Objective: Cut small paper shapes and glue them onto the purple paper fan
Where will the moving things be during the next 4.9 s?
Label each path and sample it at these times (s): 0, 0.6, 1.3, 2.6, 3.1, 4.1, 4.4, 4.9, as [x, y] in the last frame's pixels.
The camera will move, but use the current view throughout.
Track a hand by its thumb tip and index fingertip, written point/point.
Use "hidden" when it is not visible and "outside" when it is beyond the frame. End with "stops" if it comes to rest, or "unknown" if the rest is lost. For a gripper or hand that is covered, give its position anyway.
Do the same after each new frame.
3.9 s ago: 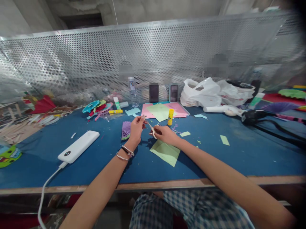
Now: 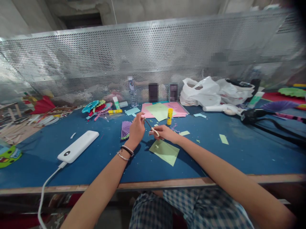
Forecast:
left hand: [144, 120]/[146, 114] [143, 117]/[144, 124] stops

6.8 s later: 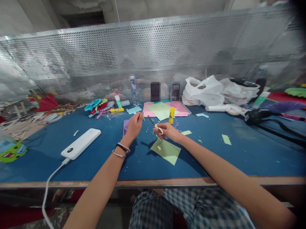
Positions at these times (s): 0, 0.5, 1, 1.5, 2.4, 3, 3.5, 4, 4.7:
right hand: [154, 130]/[156, 135] [152, 133]/[154, 137] [153, 130]/[157, 135] [153, 130]/[158, 135] [154, 129]/[159, 134] [154, 126]/[155, 127] [158, 126]/[155, 119] [158, 128]/[154, 125] [161, 128]/[155, 123]

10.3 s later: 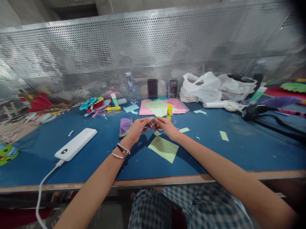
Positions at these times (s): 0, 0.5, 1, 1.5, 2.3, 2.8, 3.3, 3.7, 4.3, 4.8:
left hand: [151, 119]/[155, 121] [151, 120]/[153, 118] [152, 120]/[150, 119] [150, 119]/[152, 128] [152, 119]/[153, 130] [152, 119]/[153, 128] [152, 120]/[153, 121] [152, 120]/[152, 122] [153, 120]/[155, 120] [157, 123]/[157, 119]
right hand: [154, 119]/[154, 125] [155, 119]/[153, 125] [154, 122]/[154, 126] [154, 124]/[155, 129] [155, 124]/[154, 129] [155, 123]/[155, 128] [156, 123]/[156, 129] [156, 124]/[153, 121] [156, 120]/[155, 120] [156, 119]/[158, 118]

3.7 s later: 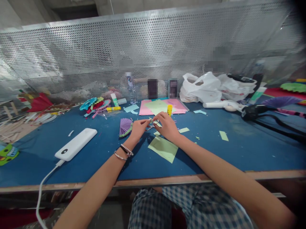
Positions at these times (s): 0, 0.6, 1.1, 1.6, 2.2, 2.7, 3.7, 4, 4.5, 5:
left hand: [151, 120]/[152, 122] [152, 120]/[154, 120] [157, 123]/[156, 120] [154, 120]/[154, 121] [155, 120]/[155, 122] [152, 118]/[155, 120] [154, 121]/[154, 119] stops
right hand: [155, 124]/[153, 121] [156, 120]/[155, 121] [156, 119]/[157, 118] [157, 115]/[156, 119] [154, 119]/[154, 120] [154, 119]/[156, 121] [157, 121]/[157, 118] stops

